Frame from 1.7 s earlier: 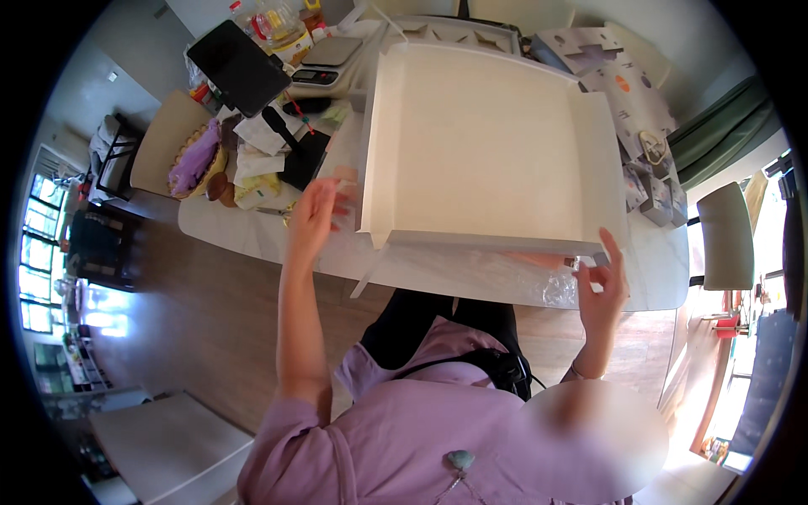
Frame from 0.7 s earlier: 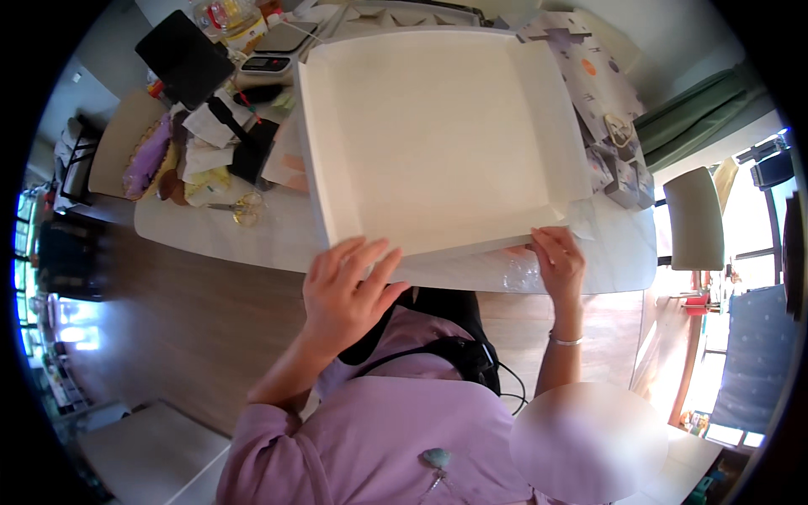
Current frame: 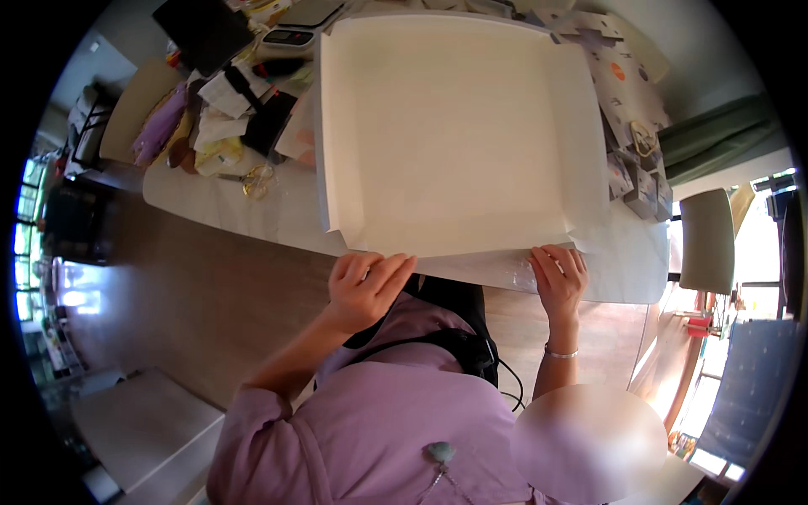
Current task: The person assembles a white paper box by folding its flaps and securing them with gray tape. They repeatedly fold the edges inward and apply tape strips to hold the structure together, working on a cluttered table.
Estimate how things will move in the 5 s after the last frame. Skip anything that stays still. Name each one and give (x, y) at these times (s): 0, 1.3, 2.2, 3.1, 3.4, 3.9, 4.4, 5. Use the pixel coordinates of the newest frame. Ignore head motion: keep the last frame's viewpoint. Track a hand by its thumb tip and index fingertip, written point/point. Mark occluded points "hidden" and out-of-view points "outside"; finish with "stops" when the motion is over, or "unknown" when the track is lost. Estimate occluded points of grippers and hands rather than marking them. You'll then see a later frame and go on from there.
large white and gray paper box: (454, 136) (439, 137) (446, 139) (447, 147) (451, 155) (437, 164) (478, 164) (478, 154)
left hand: (398, 274)/(408, 261) (373, 235)/(370, 235) (369, 265)/(388, 249) (374, 275)/(382, 257) (407, 288)/(415, 276) (417, 346)/(431, 313) (359, 208)/(357, 187) (397, 191)/(381, 172)
right hand: (531, 257)/(534, 251) (448, 234)/(461, 237) (457, 243)/(446, 235) (418, 288)/(418, 255) (430, 284)/(423, 268) (476, 286)/(470, 284) (588, 233)/(582, 228) (541, 209)/(539, 200)

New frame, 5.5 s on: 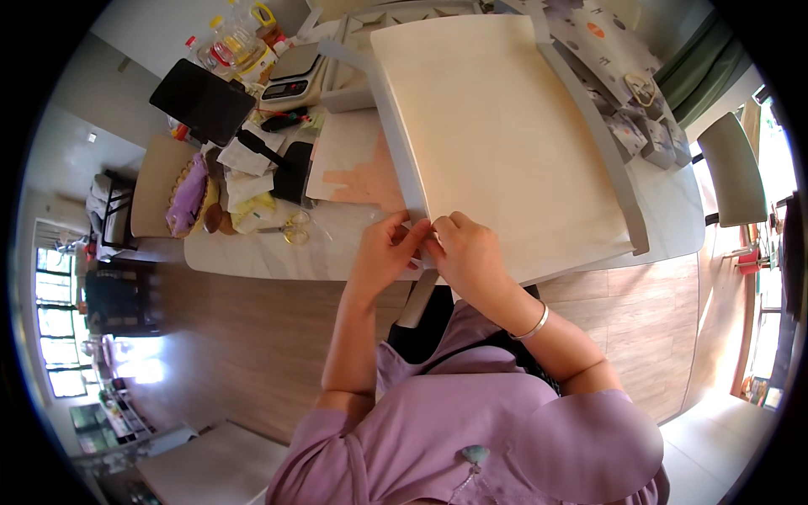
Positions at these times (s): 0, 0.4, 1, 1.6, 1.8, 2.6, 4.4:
left hand: (427, 221)/(422, 228) (425, 215)/(422, 222) (433, 225)/(425, 215) (428, 224)/(416, 207) (429, 223)/(415, 198) (433, 246)/(407, 196) (426, 240)/(414, 208)
right hand: (426, 242)/(440, 236) (432, 234)/(433, 230) (406, 178)/(413, 181) (391, 121)/(393, 139) (390, 119)/(404, 140) (393, 149)/(407, 152) (399, 191)/(409, 179)

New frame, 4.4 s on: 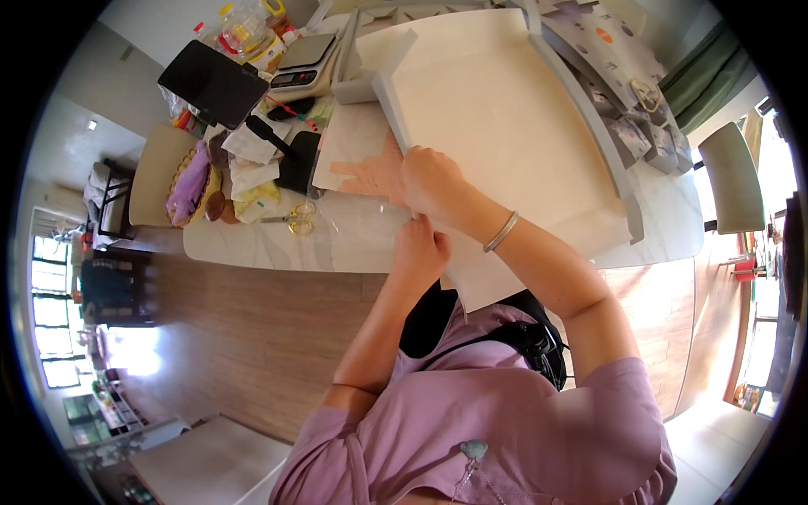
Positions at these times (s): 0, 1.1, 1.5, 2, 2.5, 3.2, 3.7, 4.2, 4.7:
left hand: (432, 234)/(421, 202) (434, 242)/(407, 177) (434, 236)/(409, 171) (434, 236)/(407, 172) (444, 239)/(423, 186) (448, 263)/(443, 255) (439, 282)/(438, 269) (407, 272)/(415, 262) (405, 277)/(409, 267)
right hand: (408, 183)/(418, 172) (454, 299)/(458, 275) (462, 294)/(459, 283) (460, 273)/(457, 262) (459, 270)/(454, 258) (492, 280)/(501, 277) (485, 268)/(486, 266) (547, 314)/(553, 292) (608, 233)/(624, 237)

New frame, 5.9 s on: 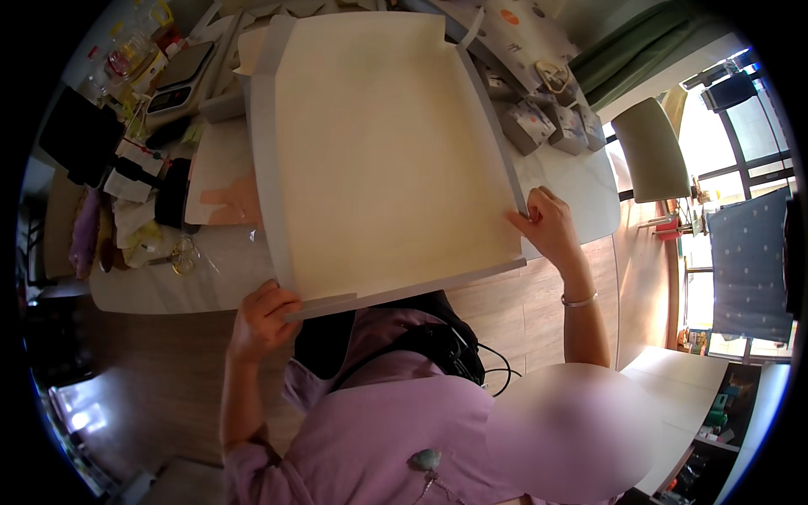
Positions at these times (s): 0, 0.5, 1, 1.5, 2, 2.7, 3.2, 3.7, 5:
large white and gray paper box: (381, 158) (380, 159) (377, 160) (376, 155) (373, 157) (372, 156) (371, 154) (360, 149) (365, 150)
left hand: (296, 318)/(297, 308) (287, 320)/(293, 304) (283, 319)/(291, 303) (280, 317)/(285, 302) stops
right hand: (517, 218)/(529, 213) (558, 273)/(551, 263) (511, 217)/(501, 210) (522, 216)/(514, 209) (493, 227)/(495, 217) (486, 228)/(486, 190) (485, 214)/(495, 209) (483, 205)/(474, 168) (471, 153)/(480, 150)

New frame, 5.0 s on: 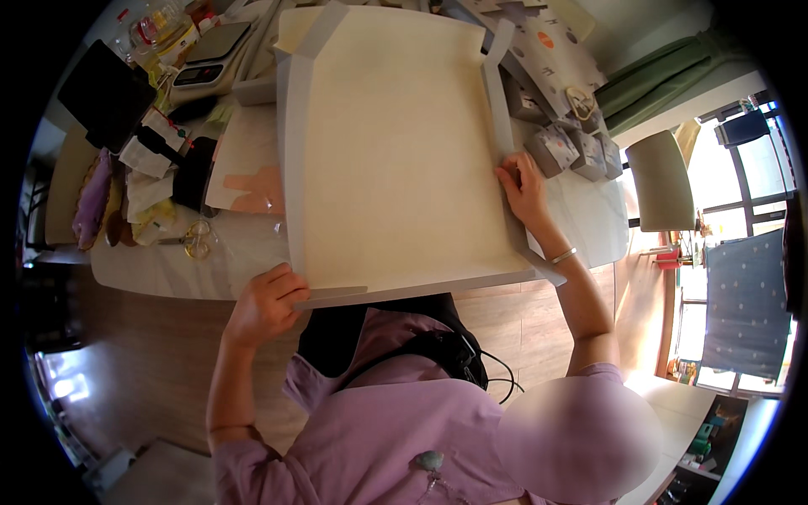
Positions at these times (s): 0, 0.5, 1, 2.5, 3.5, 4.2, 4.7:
large white and gray paper box: (398, 154) (398, 158) (406, 164) (416, 176) (414, 174) stops
left hand: (296, 308)/(304, 297) (295, 306)/(303, 296) (293, 306)/(302, 296) (289, 307)/(302, 295) (286, 304)/(298, 293) (278, 304)/(291, 291) (293, 307)/(293, 296)
right hand: (496, 169)/(506, 167) (500, 180)/(491, 150) (512, 211)/(509, 186) (510, 290)/(512, 268) (521, 305)/(507, 261) (519, 295)/(508, 270) (510, 291)/(507, 270)

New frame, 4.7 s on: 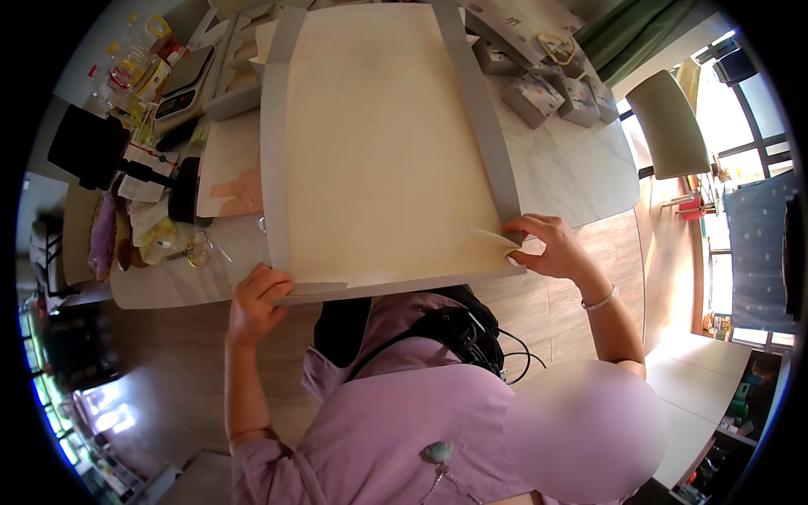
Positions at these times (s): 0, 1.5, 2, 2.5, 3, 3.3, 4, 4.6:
large white and gray paper box: (384, 149) (370, 147) (370, 148) (368, 144) (369, 142) (370, 141) (380, 139) (373, 109)
left hand: (293, 298)/(289, 287) (302, 302)/(280, 286) (309, 305)/(287, 292) (311, 302)/(290, 288) (314, 298)/(292, 286) (315, 299)/(294, 287) (321, 298)/(300, 287) (327, 263)/(302, 254)
right hand: (512, 254)/(505, 233) (512, 235)/(517, 238) (516, 228)/(515, 231) (509, 219)/(504, 210) (510, 217)/(499, 206) (513, 215)/(504, 208) (528, 224)/(516, 213) (507, 156)/(499, 119)

